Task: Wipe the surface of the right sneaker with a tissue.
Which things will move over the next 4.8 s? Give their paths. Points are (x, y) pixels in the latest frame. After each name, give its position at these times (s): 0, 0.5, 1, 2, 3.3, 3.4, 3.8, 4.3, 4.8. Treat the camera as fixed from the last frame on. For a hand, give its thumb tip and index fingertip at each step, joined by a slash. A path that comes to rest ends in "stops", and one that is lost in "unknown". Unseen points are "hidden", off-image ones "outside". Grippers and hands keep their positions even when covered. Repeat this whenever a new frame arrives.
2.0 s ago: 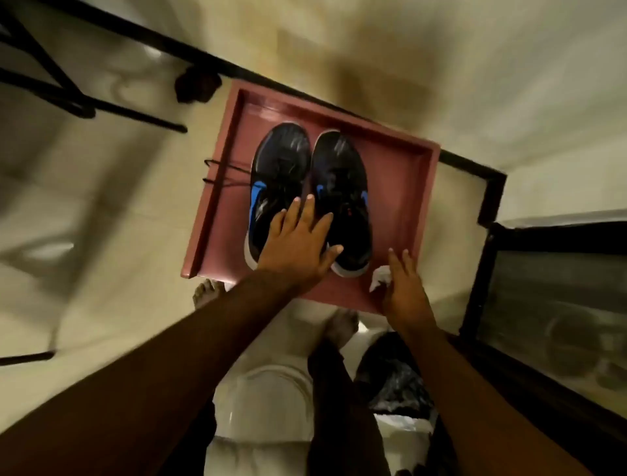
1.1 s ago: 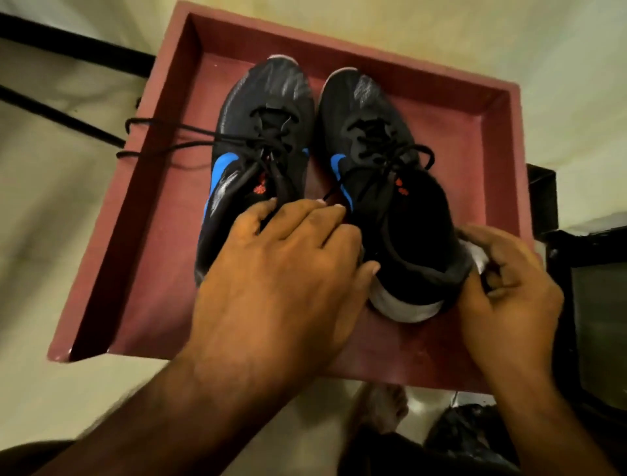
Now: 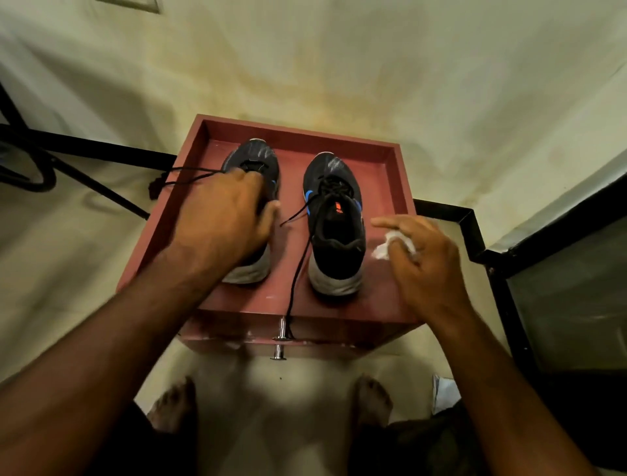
black sneaker with blue logo (right foot): (334, 224) (334, 224) (334, 224) (334, 224) (321, 256) (320, 256) (289, 276) (278, 283) (278, 285)
crumpled white tissue: (394, 245) hidden hidden (367, 250) (377, 204) (367, 206) (371, 226) (358, 245) (343, 279)
left hand: (280, 202)/(258, 191) (186, 226)/(159, 216) (160, 229)/(155, 222) (284, 211)/(260, 203) (365, 266)/(327, 239) (349, 272)/(323, 237) (315, 269)/(273, 252) (319, 290)/(297, 246) (328, 306)/(317, 231)
right hand: (394, 241)/(375, 223) (404, 267)/(425, 286) (406, 268)/(427, 276) (323, 240)/(331, 228) (381, 203)/(376, 192) (371, 208)/(366, 194) (372, 225)/(368, 219) (361, 249)/(354, 248) (338, 280)/(329, 273)

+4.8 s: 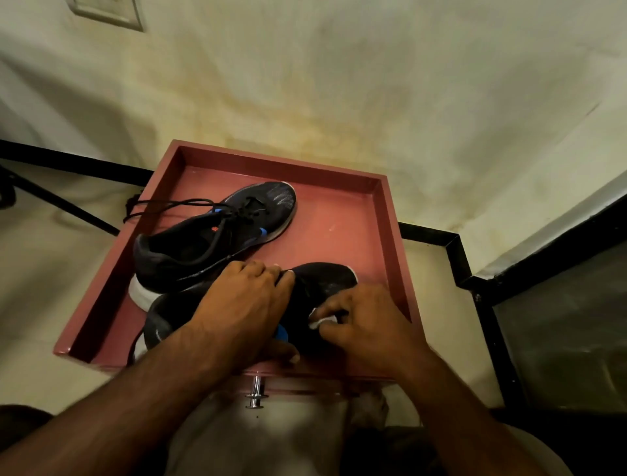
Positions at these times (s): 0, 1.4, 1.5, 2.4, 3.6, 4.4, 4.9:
crumpled white tissue: (322, 320) (343, 285) (322, 306) (338, 294) (353, 273) (319, 312) (343, 291)
left hand: (306, 351)/(296, 265) (307, 349)/(299, 260) (305, 347)/(299, 260) (305, 347)/(298, 262) (272, 359)/(268, 274) (273, 359)/(266, 279) (292, 351)/(287, 271)
right hand: (317, 321)/(308, 312) (345, 282)/(339, 273) (316, 307)/(311, 297) (338, 298)/(332, 298) (349, 279)/(349, 280) (321, 316)/(313, 319) (338, 291)/(336, 281)

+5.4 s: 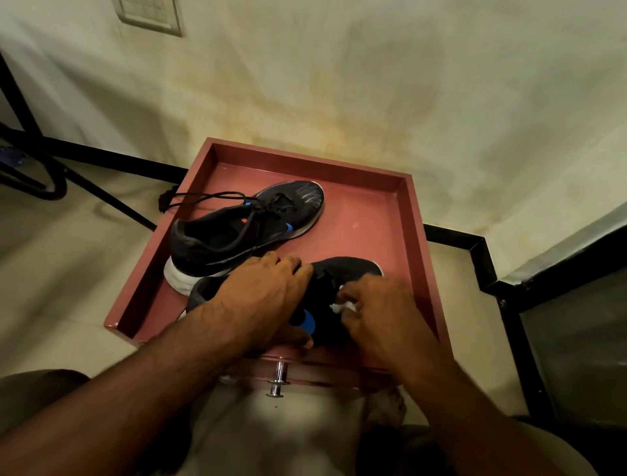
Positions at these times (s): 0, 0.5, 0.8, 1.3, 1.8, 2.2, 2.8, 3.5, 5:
crumpled white tissue: (343, 306) (363, 280) (355, 283) (346, 298) (369, 277) (371, 279) (376, 276) (381, 273) (359, 291)
right hand: (344, 303)/(334, 295) (359, 290)/(356, 284) (356, 292)/(353, 287) (339, 302)/(339, 302) (364, 282)/(370, 269) (366, 281)/(373, 272) (373, 276)/(378, 269) (380, 272)/(382, 267) (354, 287)/(352, 283)

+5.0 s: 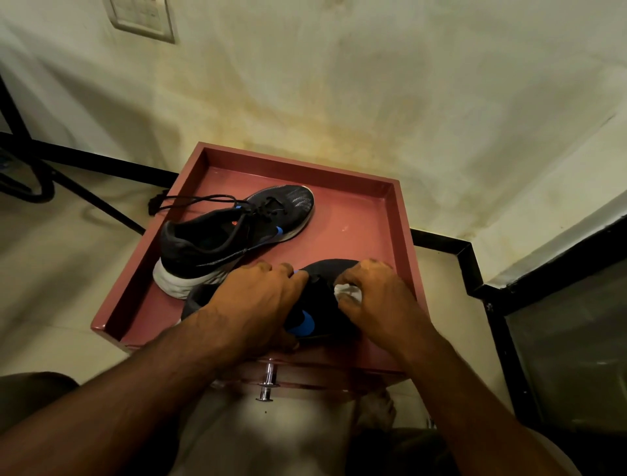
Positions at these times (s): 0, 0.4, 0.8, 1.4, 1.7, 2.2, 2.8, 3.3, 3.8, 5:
black sneaker with blue logo (right foot): (278, 306) (279, 305) (281, 308) (272, 313) (277, 318) (284, 285) (289, 299) (300, 308) (304, 302) (308, 298)
crumpled white tissue: (347, 292) (358, 294) (368, 281) (354, 286) (345, 298) (372, 258) (353, 264) (371, 256) (380, 263) (387, 258)
left hand: (302, 334)/(310, 266) (300, 334)/(306, 271) (310, 318)/(313, 267) (317, 288)/(306, 273) (319, 302)/(308, 275) (301, 304)/(300, 248) (318, 341)/(322, 239) (327, 360)/(327, 268) (322, 343)/(334, 266) (326, 335)/(330, 269)
right hand: (342, 289)/(340, 285) (355, 287)/(355, 289) (365, 282)/(367, 277) (349, 287)/(351, 286) (341, 295)/(335, 292) (371, 262)/(370, 257) (356, 266)/(351, 255) (373, 258)/(370, 251) (383, 265)/(375, 260) (387, 259)/(388, 261)

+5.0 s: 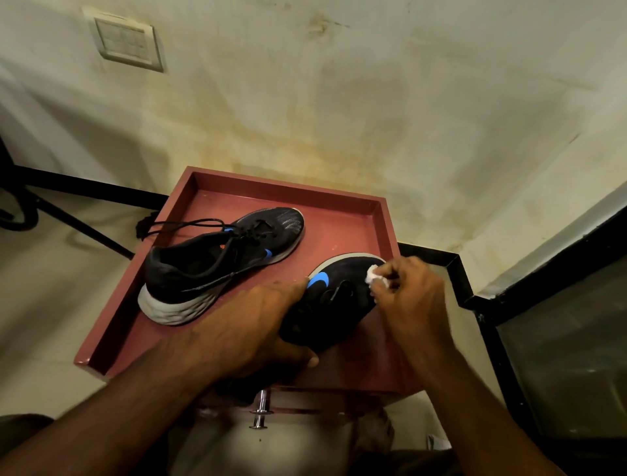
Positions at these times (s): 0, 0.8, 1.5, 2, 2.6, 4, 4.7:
crumpled white tissue: (376, 277) hidden hidden (371, 288) (357, 297) (349, 290) (345, 271)
left hand: (318, 360)/(320, 291) (316, 357)/(316, 294) (317, 355)/(316, 291) (319, 355)/(321, 283) (320, 356)/(321, 279) (320, 358)/(328, 274) (319, 360)/(328, 281)
right hand: (377, 278)/(378, 281) (346, 319)/(339, 318) (347, 328)/(340, 320) (378, 279)/(380, 284) (361, 295)/(363, 300) (353, 283)/(350, 279) (341, 277)/(343, 271)

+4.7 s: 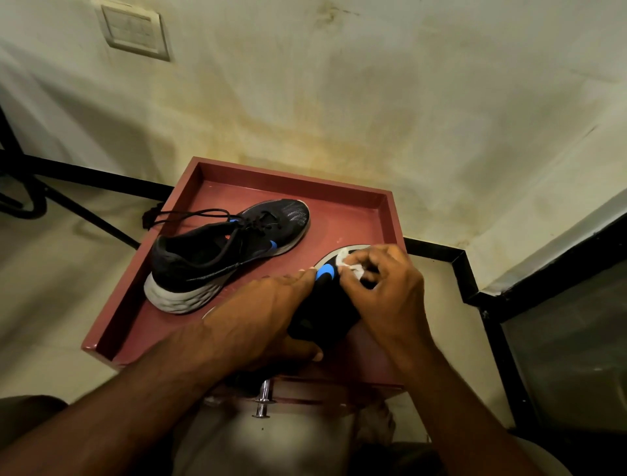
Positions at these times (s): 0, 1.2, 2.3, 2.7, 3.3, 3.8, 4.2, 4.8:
black sneaker with blue logo (right foot): (302, 314) (303, 313) (303, 312) (302, 313) (300, 308) (278, 289) (273, 287) (261, 334)
crumpled white tissue: (350, 264) (375, 260) (331, 276) (332, 268) (370, 277) (367, 278) (362, 273) (371, 273)
left hand: (322, 352)/(332, 273) (324, 352)/(332, 268) (323, 350)/(333, 269) (323, 352)/(332, 267) (324, 347)/(319, 283) (306, 334)/(290, 273) (296, 310)/(266, 258) (324, 331)/(275, 269)
right hand: (345, 269)/(348, 264) (380, 262)/(375, 257) (333, 291)/(329, 281) (336, 287)/(330, 278) (374, 275)/(369, 273) (377, 273)/(375, 273) (374, 269)/(370, 266) (371, 268)/(378, 258)

